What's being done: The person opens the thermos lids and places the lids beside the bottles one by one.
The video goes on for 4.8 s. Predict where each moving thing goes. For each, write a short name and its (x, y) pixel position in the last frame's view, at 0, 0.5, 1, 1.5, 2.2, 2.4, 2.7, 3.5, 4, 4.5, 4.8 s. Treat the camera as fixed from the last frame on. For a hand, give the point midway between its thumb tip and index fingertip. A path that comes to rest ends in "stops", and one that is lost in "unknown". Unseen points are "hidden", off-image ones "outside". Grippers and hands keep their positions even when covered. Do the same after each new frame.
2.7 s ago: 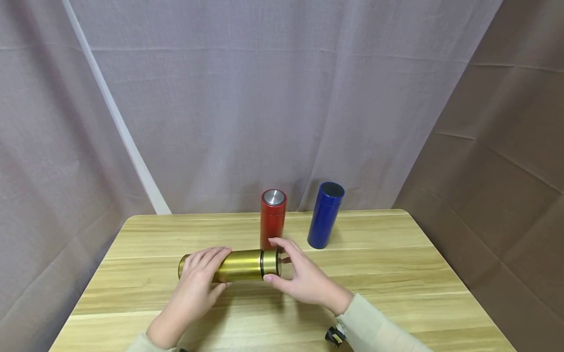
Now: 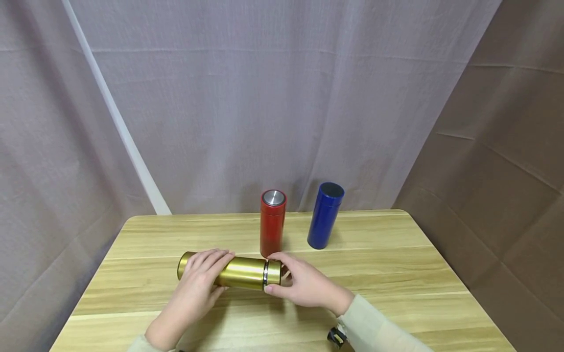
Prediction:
gold thermos bottle: (223, 270) (222, 270) (221, 263) (217, 238) (213, 230) (209, 225) stops
gold thermos lid: (274, 274) (276, 272) (278, 266) (265, 272) (243, 279) stops
left hand: (240, 269) (240, 268) (233, 262) (226, 244) (225, 230) (222, 228) (221, 228) (219, 228) (220, 228) (216, 234) (221, 243)
right hand: (276, 272) (278, 267) (281, 263) (269, 269) (251, 277) (249, 277) (247, 279) (247, 281) (247, 281) (269, 263) (287, 248)

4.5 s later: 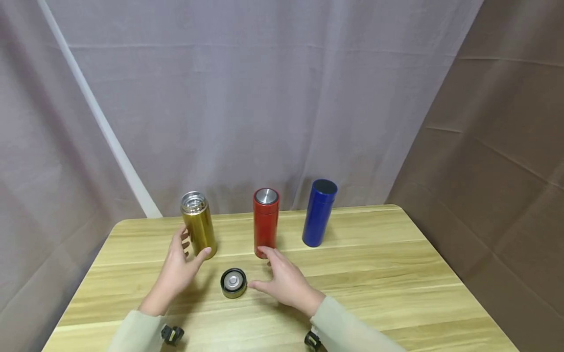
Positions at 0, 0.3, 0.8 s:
left hand: (208, 235) (213, 244) (237, 241)
right hand: (263, 263) (281, 247) (290, 226)

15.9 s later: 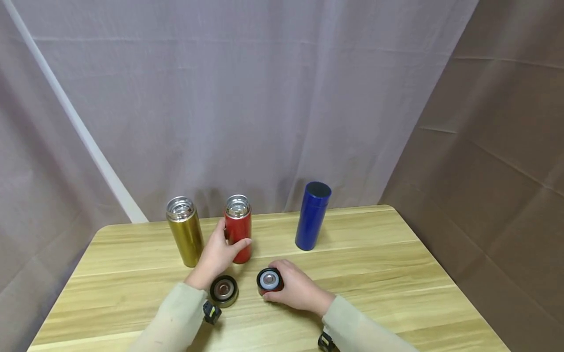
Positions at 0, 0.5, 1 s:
left hand: (253, 230) (251, 231) (243, 238)
right hand: (276, 279) (278, 281) (288, 273)

